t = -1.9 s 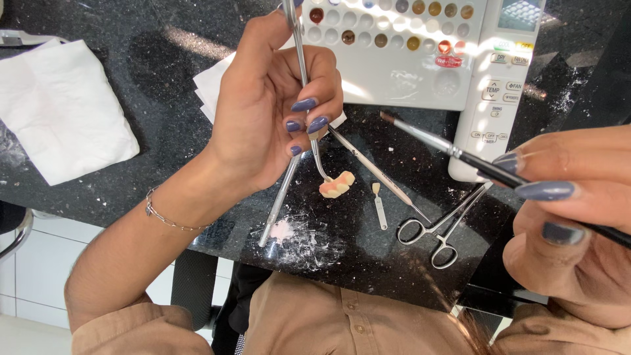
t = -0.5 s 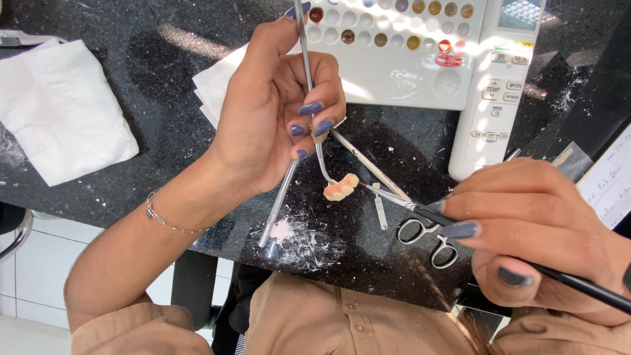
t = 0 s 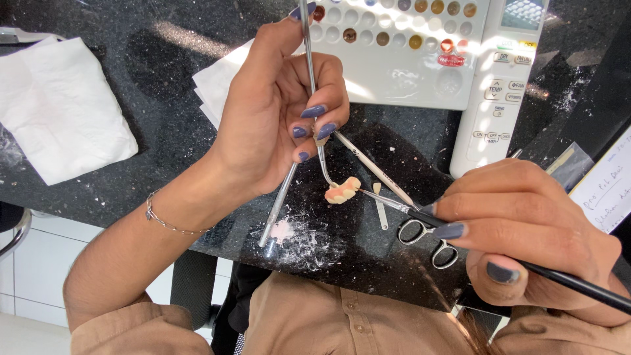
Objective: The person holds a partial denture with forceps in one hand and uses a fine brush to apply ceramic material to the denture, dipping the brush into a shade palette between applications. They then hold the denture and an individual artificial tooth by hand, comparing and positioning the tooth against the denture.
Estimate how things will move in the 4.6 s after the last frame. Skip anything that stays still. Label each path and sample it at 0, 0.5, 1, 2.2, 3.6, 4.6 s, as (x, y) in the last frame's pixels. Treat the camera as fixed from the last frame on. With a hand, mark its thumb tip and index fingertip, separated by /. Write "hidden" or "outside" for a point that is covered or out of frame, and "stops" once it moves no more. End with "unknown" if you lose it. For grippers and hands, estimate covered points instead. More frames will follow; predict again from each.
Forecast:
curved steel locking forceps: (313, 87) (321, 112) (333, 109) (327, 111) (331, 109) (333, 105)
partial denture with pink gum: (343, 191) (350, 213) (360, 217) (365, 224) (367, 223) (370, 221)
fine black-handled brush: (493, 251) (498, 273) (579, 215) (518, 204) (557, 154) (573, 158)
left hand: (284, 12)/(305, 111) (293, 46)/(313, 137) (308, 36)/(320, 141) (290, 28)/(311, 144) (297, 23)/(311, 145) (301, 21)/(314, 144)
right hand: (466, 252)/(467, 219) (484, 277)/(478, 247) (554, 210)/(545, 189) (473, 186)/(461, 172) (554, 166)/(609, 165) (630, 197)/(616, 165)

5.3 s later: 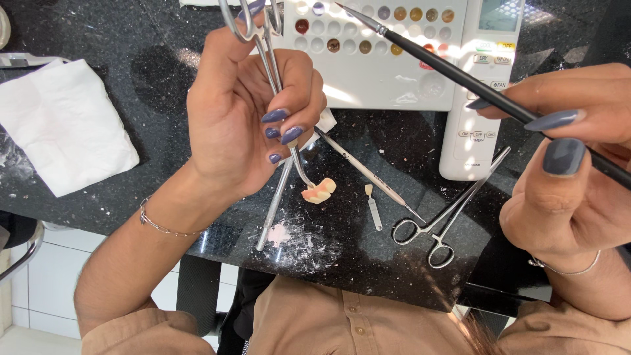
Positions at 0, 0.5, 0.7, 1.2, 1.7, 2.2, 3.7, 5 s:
curved steel locking forceps: (276, 87) (274, 86) (274, 86) (275, 86) (276, 89) (276, 93) (269, 89) (262, 90)
fine black-handled brush: (498, 100) (513, 88) (510, 87) (512, 84) (535, 57) (577, 46) outside (564, 46)
left hand: (236, 15)/(263, 124) (234, 17)/(260, 116) (235, 17)/(260, 116) (237, 16)/(261, 116) (243, 19)/(263, 123) (245, 22)/(262, 128) (238, 20)/(252, 129) (221, 18)/(247, 120)
right hand: (552, 143)/(547, 112) (558, 134)/(555, 105) (556, 131)/(557, 102) (558, 120)/(567, 91) (561, 99)/(576, 79) (584, 72)/(600, 52) (544, 39)/(557, 24) (534, 74)/(544, 60)

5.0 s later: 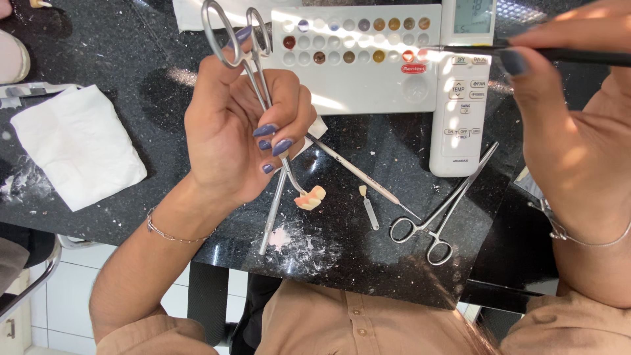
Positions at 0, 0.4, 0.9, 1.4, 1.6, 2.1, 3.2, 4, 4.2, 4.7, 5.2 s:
curved steel locking forceps: (264, 105) (254, 81) (290, 84) (296, 73) (301, 71) (303, 73) outside outside outside outside outside
partial denture with pink gum: (311, 198) (309, 168) (334, 166) (339, 152) (343, 150) (342, 151) (333, 107) (330, 72) (328, 70) (332, 36) outside
fine black-handled brush: (542, 53) (478, 113) (434, 123) (437, 119) (438, 120) (432, 133) (501, 71) (509, 17) (509, 19) outside outside
left hand: (226, 42)/(251, 133) (208, 25)/(242, 113) (256, 34)/(277, 111) (263, 25)/(285, 98) (271, 24)/(292, 97) (273, 25)/(293, 100) outside/(260, 32) outside outside outside outside
right hand: (517, 80)/(526, 66) (437, 125)/(434, 109) (412, 138)/(406, 123) (419, 133)/(408, 120) (421, 135)/(410, 119) (414, 136)/(403, 123) (474, 83)/(450, 62) (479, 13)/(457, 12) (481, 11)/(459, 1) outside outside

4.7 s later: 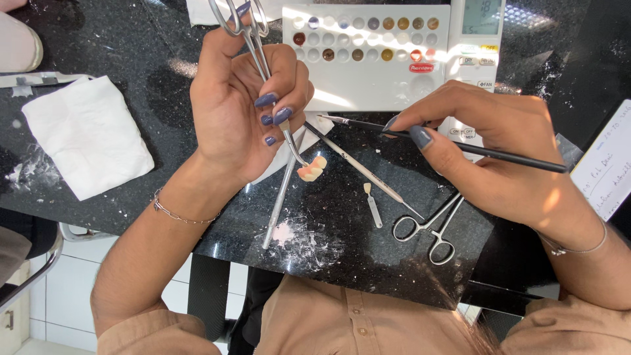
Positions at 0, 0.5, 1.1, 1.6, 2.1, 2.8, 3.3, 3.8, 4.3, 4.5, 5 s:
curved steel locking forceps: (264, 75) (251, 14) outside outside outside outside outside outside outside outside outside
partial denture with pink gum: (312, 170) (305, 127) (363, 64) (269, 51) (263, 55) (261, 59) stops
fine black-handled brush: (442, 142) (423, 93) outside outside outside outside outside outside outside outside outside
left hand: (227, 18)/(252, 104) outside/(234, 45) outside outside outside outside outside outside outside outside outside
right hand: (422, 137)/(407, 123) (412, 106)/(393, 75) outside outside outside outside outside outside outside outside outside

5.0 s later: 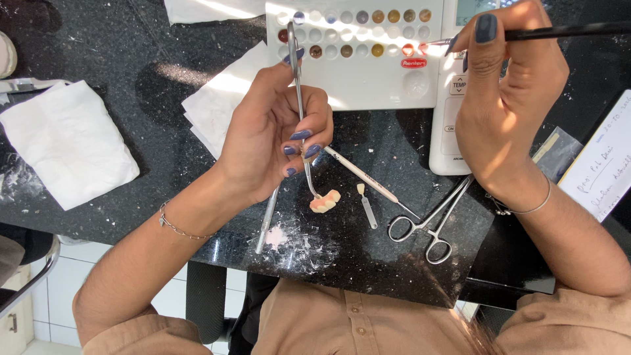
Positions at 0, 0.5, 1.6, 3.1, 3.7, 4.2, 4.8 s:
curved steel locking forceps: (300, 106) (301, 106) (313, 116) (314, 116) (313, 116) (314, 118) (309, 121)
fine black-handled brush: (537, 34) (538, 39) (453, 157) (449, 160) (447, 158) (523, 29) (503, 59)
left hand: (283, 60)/(291, 136) (284, 61)/(291, 134) (298, 72)/(305, 142) (299, 72)/(307, 141) (300, 74)/(306, 141) (300, 76)/(307, 142) (295, 79)/(305, 153)
right hand: (481, 33)/(472, 62) (519, 45)/(490, 55) (421, 176)/(398, 175) (404, 191)/(392, 174) (405, 183)/(394, 172) (485, 78)/(470, 84) (485, 55)/(464, 61)

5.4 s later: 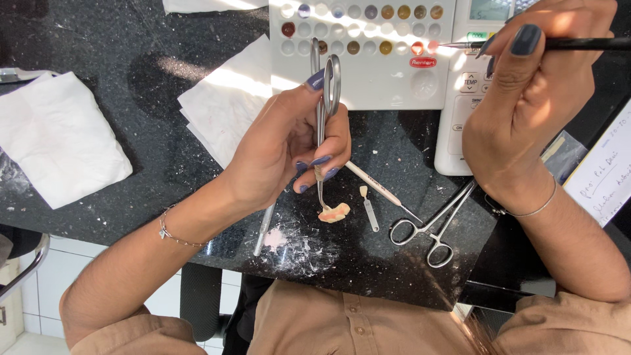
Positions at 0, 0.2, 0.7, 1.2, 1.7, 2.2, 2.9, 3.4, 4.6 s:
curved steel locking forceps: (320, 128) (320, 128) (319, 127) (316, 123) (307, 109) stops
partial denture with pink gum: (334, 213) (334, 214) (333, 213) (333, 208) (327, 203) stops
fine black-handled brush: (547, 44) (547, 40) (548, 41) (535, 93) (480, 200) (476, 243) (465, 237) (473, 233) (471, 230)
left hand: (307, 77)/(314, 158) (306, 76)/(313, 159) (305, 76)/(312, 159) (299, 70)/(307, 155) (287, 59)/(300, 144) (292, 60)/(300, 144) stops
right hand: (522, 35)/(499, 57) (506, 34)/(492, 55) (504, 34)/(490, 58) (534, 99)/(511, 82) (426, 187)/(439, 167) (423, 232)/(445, 220) (419, 249)/(416, 218) (412, 234)/(412, 216) (408, 219)/(418, 210)

